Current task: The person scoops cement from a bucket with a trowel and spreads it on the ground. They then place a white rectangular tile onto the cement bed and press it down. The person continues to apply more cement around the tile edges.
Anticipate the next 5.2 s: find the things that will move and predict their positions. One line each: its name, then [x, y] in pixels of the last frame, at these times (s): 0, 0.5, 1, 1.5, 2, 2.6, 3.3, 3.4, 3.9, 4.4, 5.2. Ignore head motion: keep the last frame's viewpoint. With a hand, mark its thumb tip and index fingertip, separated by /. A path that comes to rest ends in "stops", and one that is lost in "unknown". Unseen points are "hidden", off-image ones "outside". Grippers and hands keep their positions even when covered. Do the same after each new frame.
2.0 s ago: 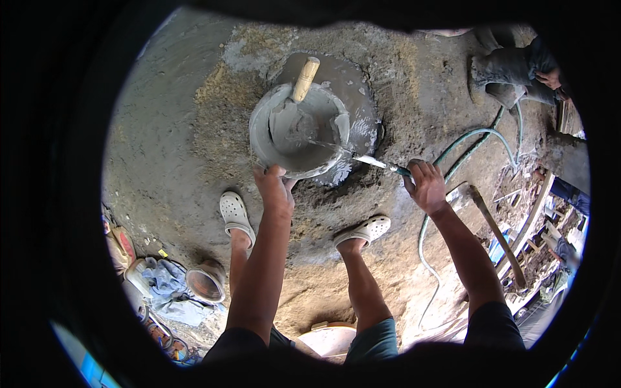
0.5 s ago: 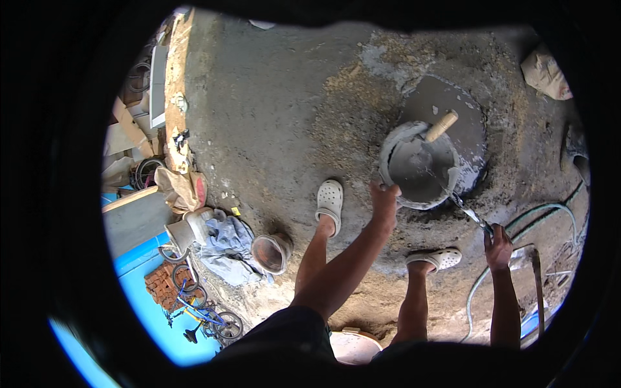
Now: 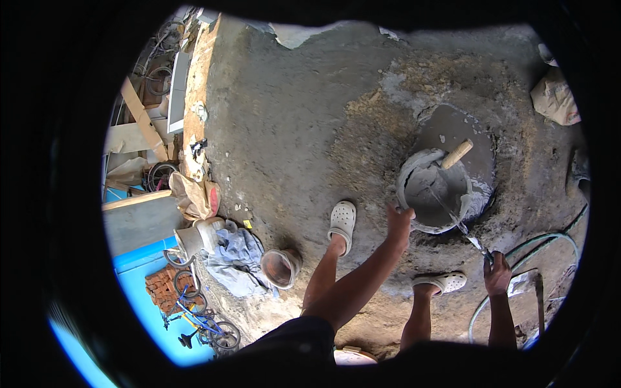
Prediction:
right hand: [489, 259]/[494, 254] [487, 261]/[493, 256] [485, 262]/[491, 258] [481, 266]/[487, 261] [480, 267]/[485, 262] [478, 269]/[484, 264] [482, 264]/[487, 257] [482, 263]/[487, 255] [483, 262]/[487, 254] [484, 265]/[487, 256] [479, 263]/[485, 254]

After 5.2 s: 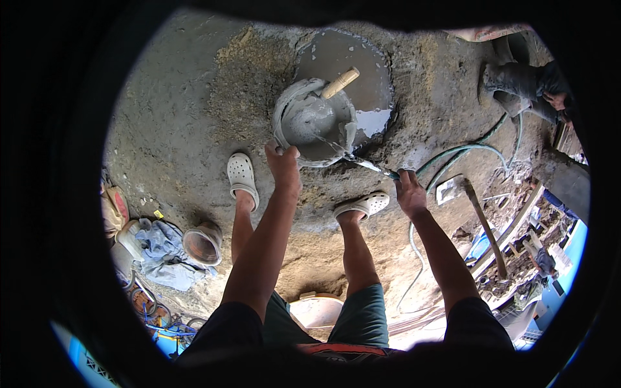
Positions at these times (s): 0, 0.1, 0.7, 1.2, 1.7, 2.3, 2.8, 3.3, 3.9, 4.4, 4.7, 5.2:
gray cement-coated bucket: [314, 122] [314, 124] [313, 122] [313, 121] [313, 121] [311, 121] [312, 120] [270, 150] [357, 251] [480, 328] [506, 338] [535, 294]
wooden-handled trowel: [326, 93] [327, 93] [324, 93] [324, 91] [323, 91] [323, 90] [323, 90] [273, 112] [398, 229] [497, 360] [506, 344] [535, 302]
left hand: [296, 150]/[283, 138] [296, 150]/[283, 139] [295, 150]/[281, 139] [295, 149]/[281, 138] [296, 149]/[281, 139] [294, 148]/[280, 139] [293, 148]/[280, 139] [241, 189]/[237, 177] [301, 283]/[299, 239] [478, 330]/[484, 316] [502, 327]/[505, 318] [526, 301]/[529, 282]
right hand: [396, 181]/[400, 171] [394, 179]/[398, 169] [390, 174]/[394, 165] [390, 178]/[393, 168] [388, 179]/[393, 171] [387, 180]/[392, 171] [387, 180]/[391, 171] [372, 146]/[373, 135] [388, 335]/[387, 333] [494, 367]/[495, 360] [524, 334]/[520, 328] [542, 306]/[540, 304]

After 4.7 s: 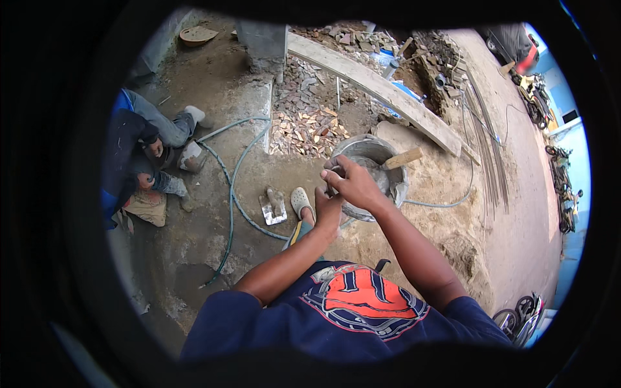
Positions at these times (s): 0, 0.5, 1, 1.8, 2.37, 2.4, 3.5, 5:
gray cement-coated bucket: [369, 177] [336, 109] [276, 71] [182, 44] [100, 72] [97, 75] [34, 174] [43, 205]
wooden-handled trowel: [390, 165] [348, 97] [283, 57] [182, 32] [101, 53] [97, 56] [37, 172] [43, 186]
left hand: [344, 195]/[334, 188] [346, 117]/[326, 117] [225, 182]/[224, 187] [164, 148]/[166, 150] [137, 127]/[141, 130] [129, 132]/[134, 135] unknown
right hand: [326, 173]/[333, 169] [348, 81]/[347, 85] [284, 38]/[282, 42] [175, 24]/[176, 24] [95, 61]/[96, 63] [89, 64]/[91, 67] [36, 170]/[35, 172] [42, 187]/[44, 185]

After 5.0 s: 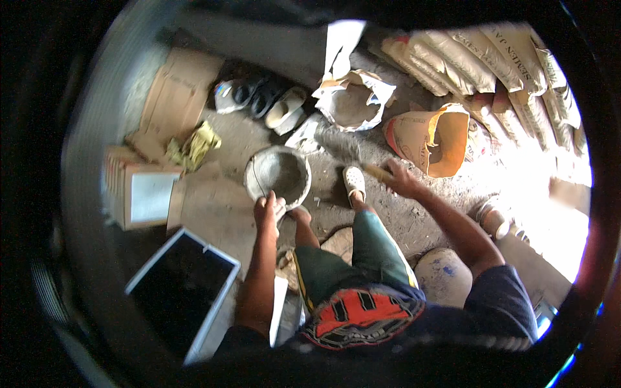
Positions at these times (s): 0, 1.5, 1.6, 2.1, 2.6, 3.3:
gray cement-coated bucket: [278, 178] [304, 171] stops
wooden-handled trowel: [357, 159] [355, 111] [353, 113] [347, 109] [351, 145] [307, 171]
left hand: [270, 193]/[273, 199] [282, 261]/[270, 259] [284, 267]/[275, 264] [281, 264]/[274, 263] [261, 239]/[255, 239] [238, 203]/[233, 200]
right hand: [377, 179]/[381, 171] [355, 114]/[363, 118] [356, 115]/[362, 121] [362, 117]/[360, 119] [367, 160]/[369, 159] [310, 191]/[312, 182]

